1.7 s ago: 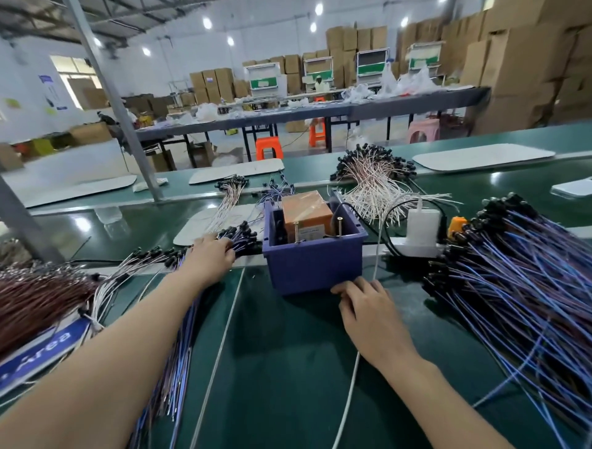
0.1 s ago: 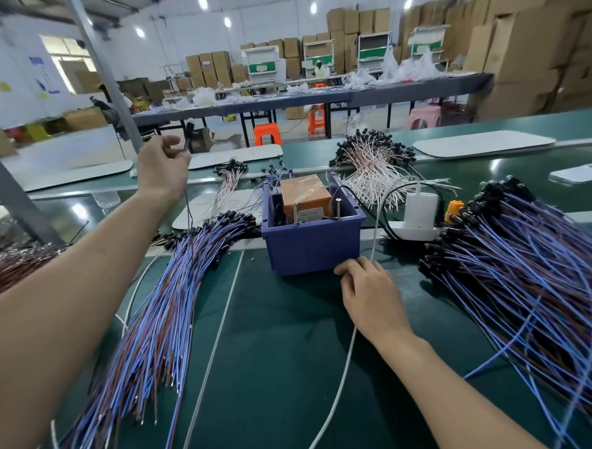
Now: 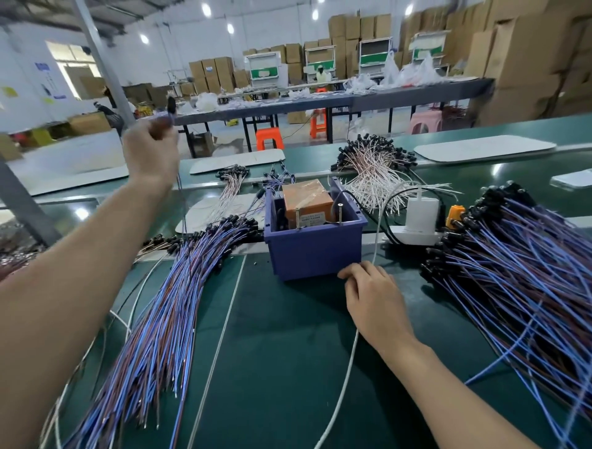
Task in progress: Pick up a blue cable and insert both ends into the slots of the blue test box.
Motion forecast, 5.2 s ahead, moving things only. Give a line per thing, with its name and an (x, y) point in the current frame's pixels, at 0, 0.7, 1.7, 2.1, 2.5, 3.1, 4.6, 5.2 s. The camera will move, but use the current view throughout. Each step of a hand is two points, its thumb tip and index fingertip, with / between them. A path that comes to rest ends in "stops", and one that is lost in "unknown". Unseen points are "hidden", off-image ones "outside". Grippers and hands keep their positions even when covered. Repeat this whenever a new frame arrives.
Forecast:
blue and brown cable with indicator lamp: (179, 188) (405, 268) (355, 354) (371, 378) (362, 370) (335, 357) (324, 319) (327, 316)
left hand: (173, 125)/(165, 116) (365, 271)/(360, 273) (358, 306)/(352, 308) (318, 275)/(334, 286) (321, 310)/(340, 275) (254, 257)/(277, 269) (281, 256)/(288, 246) (283, 259)/(285, 237)
right hand: (350, 278)/(341, 275) (415, 246)/(373, 249) (375, 245)/(341, 256) (342, 271)/(316, 278) (322, 279)/(308, 303) (370, 273)/(353, 265) (357, 245)/(349, 239) (361, 243)/(355, 239)

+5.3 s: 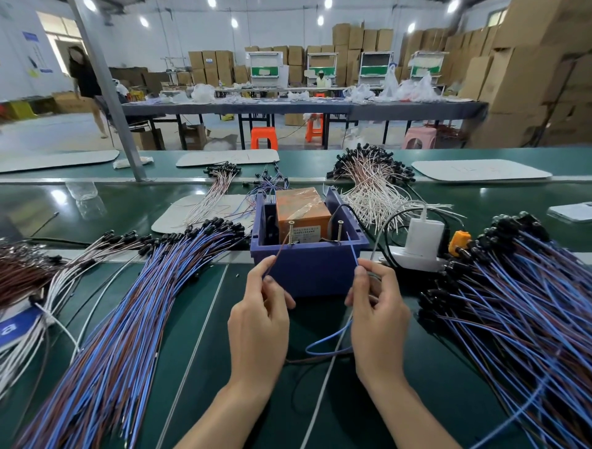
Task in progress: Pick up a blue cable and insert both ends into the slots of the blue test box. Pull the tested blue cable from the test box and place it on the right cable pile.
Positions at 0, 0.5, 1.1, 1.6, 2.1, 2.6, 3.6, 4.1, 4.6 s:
blue and brown cable with indicator lamp: (315, 355) (315, 355) (314, 354) (314, 354) (314, 354) (313, 352) (418, 357) outside outside
left hand: (269, 280)/(276, 256) (267, 281)/(274, 257) (269, 282)/(275, 259) (268, 283)/(276, 261) (264, 279)/(269, 258) (252, 278)/(261, 260) (422, 365)/(407, 367) (589, 130)/outside (534, 125)/(543, 148)
right hand: (361, 271)/(354, 266) (359, 270)/(352, 265) (356, 270)/(350, 268) (355, 270)/(349, 266) (355, 270)/(349, 267) (365, 272)/(352, 271) (463, 267)/(421, 270) outside/(575, 78) outside

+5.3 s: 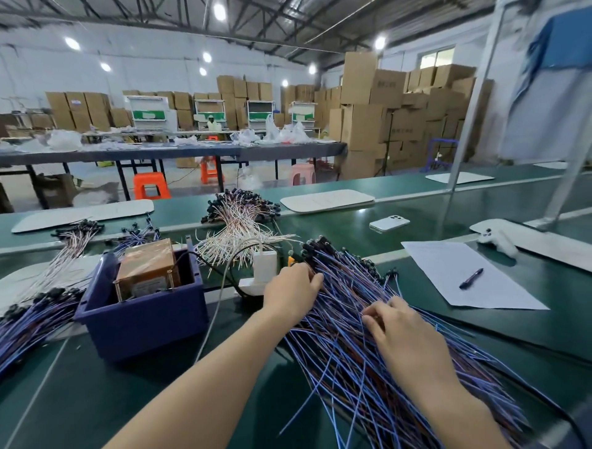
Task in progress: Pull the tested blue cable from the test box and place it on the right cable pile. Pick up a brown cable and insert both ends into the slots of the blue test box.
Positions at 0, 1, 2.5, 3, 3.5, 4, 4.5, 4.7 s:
blue and brown cable with indicator lamp: hidden hidden hidden outside (170, 357) (160, 374) (147, 416) (130, 428)
left hand: (320, 270)/(309, 283) (110, 351)/(136, 369) (28, 318)/(28, 315) (41, 326)/(42, 327) (157, 365)/(168, 357) (64, 349)/(72, 326) (138, 358)/(153, 334) (127, 368)/(153, 338)
right hand: (362, 310)/(360, 314) (164, 360)/(155, 356) (191, 328)/(171, 325) (172, 325)/(162, 317) (268, 280)/(245, 294) (221, 310)/(210, 298) (146, 321)/(123, 338) (153, 319)/(136, 328)

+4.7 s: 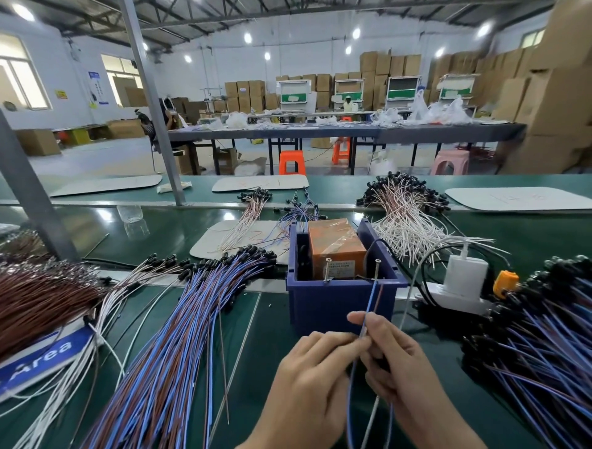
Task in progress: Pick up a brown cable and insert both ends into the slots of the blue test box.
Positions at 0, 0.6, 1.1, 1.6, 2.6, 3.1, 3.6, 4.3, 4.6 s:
blue and brown cable with indicator lamp: (350, 431) (356, 438) (352, 415) (351, 420) (351, 423) (351, 423) (352, 424) outside (491, 438)
left hand: (342, 359)/(368, 336) (311, 328)/(316, 327) (300, 320)/(304, 320) (303, 319)/(307, 322) (306, 322)/(310, 323) (309, 324)/(309, 323) (309, 323)/(312, 322) (319, 362)/(317, 327) outside/(485, 431)
right hand: (371, 315)/(344, 316) (397, 314)/(381, 298) (400, 314)/(395, 315) (395, 315)/(390, 316) (395, 313)/(391, 317) (397, 321)/(391, 314) (397, 318)/(390, 312) (437, 339)/(392, 347) (549, 297)/(460, 337)

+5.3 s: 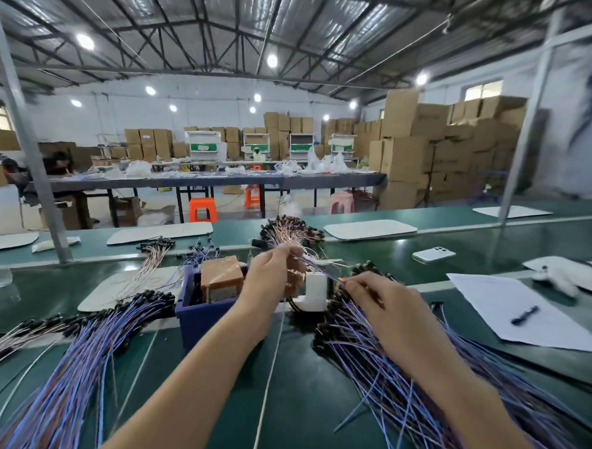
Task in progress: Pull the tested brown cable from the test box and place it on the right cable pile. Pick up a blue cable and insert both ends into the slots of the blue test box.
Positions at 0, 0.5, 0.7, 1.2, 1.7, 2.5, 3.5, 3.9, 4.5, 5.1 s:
blue and brown cable with indicator lamp: (328, 274) (375, 334) hidden hidden hidden hidden hidden hidden hidden hidden
blue and brown cable with indicator lamp: hidden hidden hidden hidden hidden hidden (272, 364) (247, 362) (264, 412) (258, 402)
left hand: (284, 247)/(304, 255) (345, 307)/(341, 327) (330, 331)/(331, 341) (154, 335)/(145, 354) (128, 331)/(128, 326) (111, 315)/(116, 322) (262, 361)/(261, 361) (210, 347)/(226, 325) (260, 358)/(276, 353) (253, 348)/(257, 350)
right hand: (348, 281)/(341, 287) (401, 325)/(405, 304) (333, 332)/(332, 319) (276, 354)/(274, 340) (281, 340)/(278, 332) (282, 336)/(279, 329) (321, 313)/(308, 315) (286, 330)/(278, 325) (269, 330)/(257, 335) (258, 340)/(248, 336)

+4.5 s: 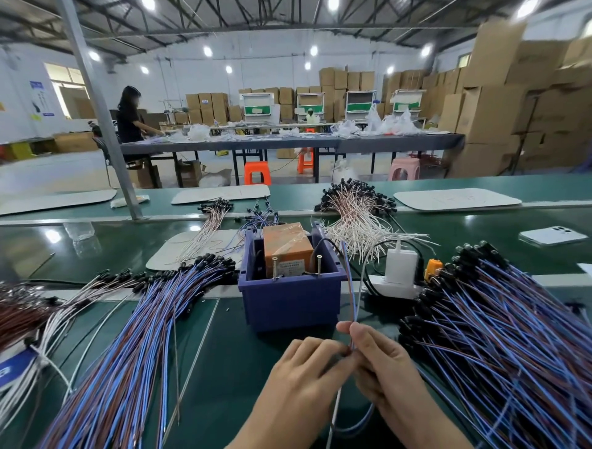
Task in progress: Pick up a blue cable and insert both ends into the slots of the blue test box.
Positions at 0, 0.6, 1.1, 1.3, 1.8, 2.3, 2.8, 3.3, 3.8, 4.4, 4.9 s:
blue and brown cable with indicator lamp: (348, 431) (342, 420) (345, 416) (342, 415) (338, 423) (339, 426) (338, 426) (338, 426) (340, 427) (396, 364) (479, 206)
left hand: (341, 360)/(361, 354) (333, 347)/(336, 348) (266, 330)/(269, 296) (256, 322)/(264, 307) (269, 334)/(272, 331) (273, 337)/(278, 331) (275, 338)/(281, 334) (272, 335)/(277, 330) (276, 336)/(282, 328) (395, 349)/(394, 339) (453, 186)/(482, 193)
right hand: (353, 325)/(333, 327) (340, 338)/(325, 329) (362, 322)/(356, 299) (358, 325)/(352, 303) (353, 329)/(342, 312) (354, 330)/(342, 316) (353, 332)/(340, 317) (352, 329)/(341, 317) (359, 327)/(344, 315) (421, 259)/(401, 254) (498, 213)/(467, 193)

